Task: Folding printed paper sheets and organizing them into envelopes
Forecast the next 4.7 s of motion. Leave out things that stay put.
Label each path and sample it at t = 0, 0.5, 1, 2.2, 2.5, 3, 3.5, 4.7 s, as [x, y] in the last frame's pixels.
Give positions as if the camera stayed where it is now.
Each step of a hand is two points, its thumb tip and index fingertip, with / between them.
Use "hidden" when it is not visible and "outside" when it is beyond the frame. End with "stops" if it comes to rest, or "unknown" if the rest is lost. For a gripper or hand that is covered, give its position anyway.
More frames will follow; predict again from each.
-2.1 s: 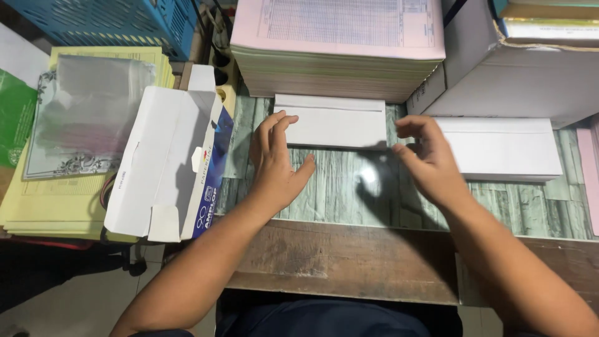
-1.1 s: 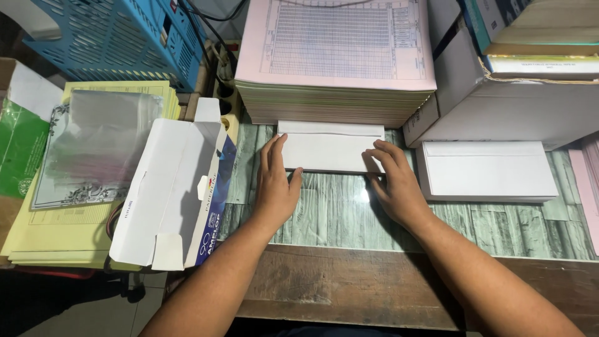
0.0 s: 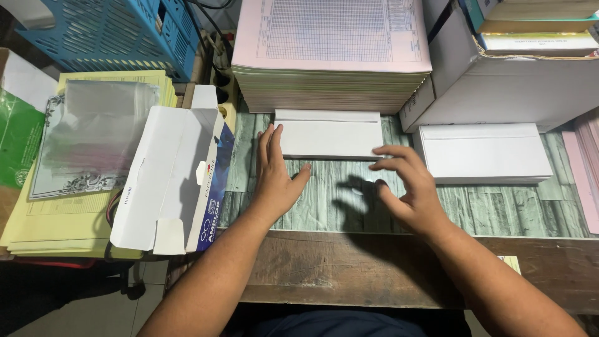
pink printed paper sheet: [332, 28] [332, 28] [332, 28] [337, 38] [356, 91] [400, 219] [378, 194] [340, 218]
left hand: [307, 169]/[281, 128] [308, 171]/[294, 134] [324, 156]/[302, 178] [310, 71]/[321, 86] [363, 129]/[357, 141] [395, 250]/[404, 254] [304, 178]/[272, 114] [324, 253]/[341, 215]
right hand: [376, 183]/[370, 169] [382, 168]/[382, 142] [468, 143]/[483, 158] [408, 172]/[410, 177] [428, 157]/[475, 123] [479, 211]/[468, 194] [429, 164]/[431, 154] [395, 199]/[407, 170]

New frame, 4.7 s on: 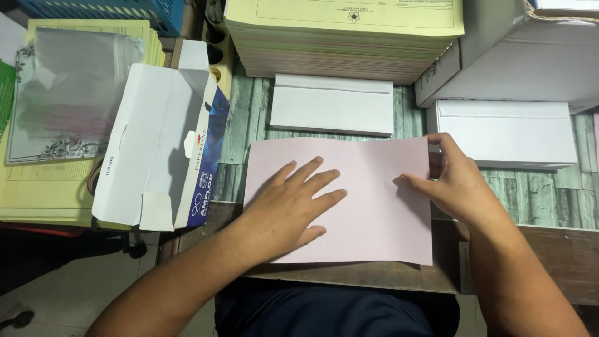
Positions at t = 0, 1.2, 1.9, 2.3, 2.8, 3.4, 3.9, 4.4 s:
pink printed paper sheet: [342, 199] [321, 196] [314, 197] stops
left hand: [322, 231]/[342, 193] [340, 198]/[337, 167] [338, 225]/[339, 165] [338, 227]/[338, 162] [341, 228]/[338, 161] [343, 246]/[335, 156] [347, 237]/[341, 160] [346, 244]/[340, 159]
right hand: [402, 179]/[419, 147] [360, 212]/[364, 175] [362, 228]/[365, 158] [364, 228]/[363, 165] [365, 232]/[364, 164] [365, 248]/[365, 161] stops

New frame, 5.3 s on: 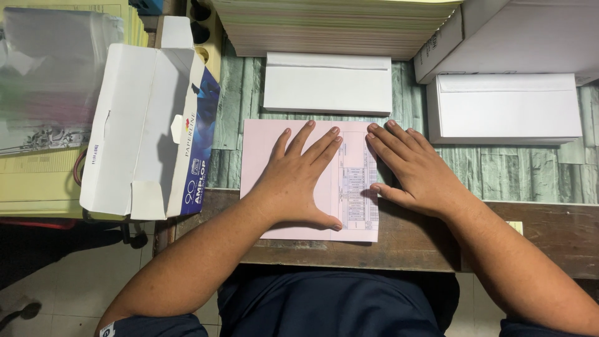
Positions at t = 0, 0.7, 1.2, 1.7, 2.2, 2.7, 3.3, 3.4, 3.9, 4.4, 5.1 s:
pink printed paper sheet: [310, 180] [310, 180] [311, 181] [310, 180] [310, 180] [310, 181] [311, 179] [311, 179] [344, 158] [363, 185] [377, 214]
left hand: [345, 231]/[338, 140] [341, 231]/[340, 138] [344, 232]/[338, 141] [344, 231]/[337, 141] [340, 231]/[338, 138] [343, 233]/[336, 141] [342, 231]/[340, 136] [342, 226]/[340, 133] [264, 152]/[228, 75] [270, 165]/[286, 122] [344, 222]/[363, 183]
right hand: [369, 190]/[367, 137] [410, 282]/[382, 259] [383, 203]/[368, 170] [392, 210]/[371, 181] [395, 241]/[373, 211] [383, 168]/[373, 130] [381, 169]/[405, 112] [372, 178]/[396, 119] [427, 147]/[412, 147] [410, 216]/[411, 205] [425, 237]/[430, 239]

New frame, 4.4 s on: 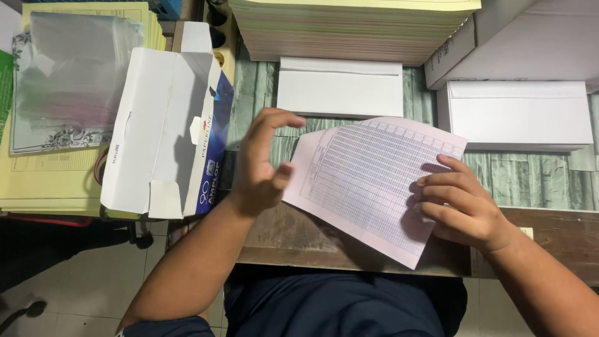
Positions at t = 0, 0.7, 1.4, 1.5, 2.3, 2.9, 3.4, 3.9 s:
pink printed paper sheet: [374, 187] [389, 217] [375, 201] [369, 197] [347, 178] [340, 182] [340, 187] [334, 184]
left hand: [288, 165]/[302, 125] [356, 224]/[374, 186] [338, 165]/[328, 144] [331, 158]/[321, 138] [344, 199]/[350, 157] [349, 208]/[357, 173] [332, 173]/[339, 143] [334, 184]/[341, 133]
right hand: [422, 218]/[423, 208] [437, 240]/[441, 242] [435, 239]/[438, 246] [426, 223]/[436, 230] [406, 188]/[404, 181] [393, 180]/[401, 155] [365, 187]/[362, 167] [360, 198]/[353, 163]

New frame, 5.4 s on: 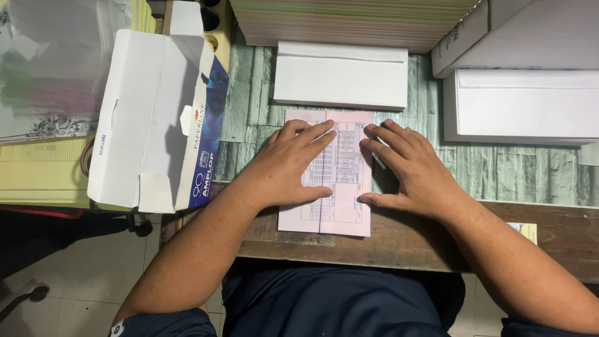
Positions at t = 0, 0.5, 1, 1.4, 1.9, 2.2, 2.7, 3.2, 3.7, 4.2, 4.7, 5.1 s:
pink printed paper sheet: [326, 172] [326, 172] [326, 171] [326, 171] [327, 171] [326, 171] [326, 172] [328, 166] [386, 163] [335, 172] [340, 177] [355, 174]
left hand: [327, 196]/[335, 135] [330, 196]/[333, 135] [332, 202]/[333, 133] [333, 207]/[333, 131] [333, 208]/[333, 132] [332, 209]/[332, 133] [332, 207]/[332, 133] [333, 202]/[330, 119] [286, 117]/[299, 85] [316, 142]/[305, 130] [330, 155]/[312, 150] [347, 183]/[352, 165]
right hand: [360, 201]/[362, 141] [361, 201]/[364, 141] [361, 203]/[363, 141] [363, 237]/[358, 145] [356, 194]/[367, 127] [372, 256]/[365, 188] [375, 214]/[373, 179] [360, 170]/[396, 108] [393, 176]/[403, 172] [382, 193]/[364, 186] [357, 193]/[353, 162] [369, 194]/[361, 169]

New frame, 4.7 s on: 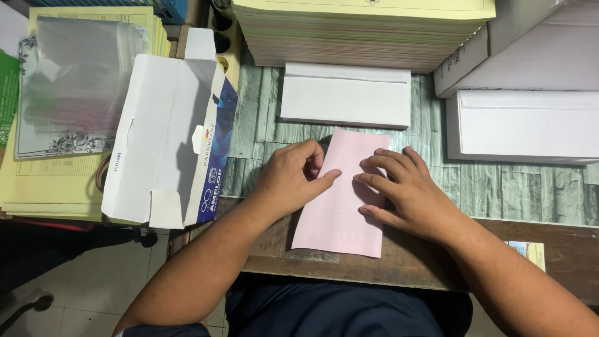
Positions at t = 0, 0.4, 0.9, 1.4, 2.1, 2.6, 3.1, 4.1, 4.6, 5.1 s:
pink printed paper sheet: [344, 194] [359, 191] stops
left hand: [335, 173]/[317, 168] [351, 201]/[356, 183] [346, 212]/[352, 185] [341, 216]/[355, 182] [344, 222]/[357, 184] [344, 222]/[357, 184] [344, 222]/[358, 182] [347, 224]/[350, 156] [341, 250]/[342, 141] [341, 251]/[340, 140]
right hand: [361, 210]/[357, 179] [373, 211]/[365, 186] [378, 207]/[379, 154] [376, 226]/[377, 152] [372, 231]/[374, 155] [365, 228]/[369, 155] [366, 229]/[369, 156] [367, 228]/[370, 156] [367, 228]/[369, 156] [353, 250]/[333, 214]

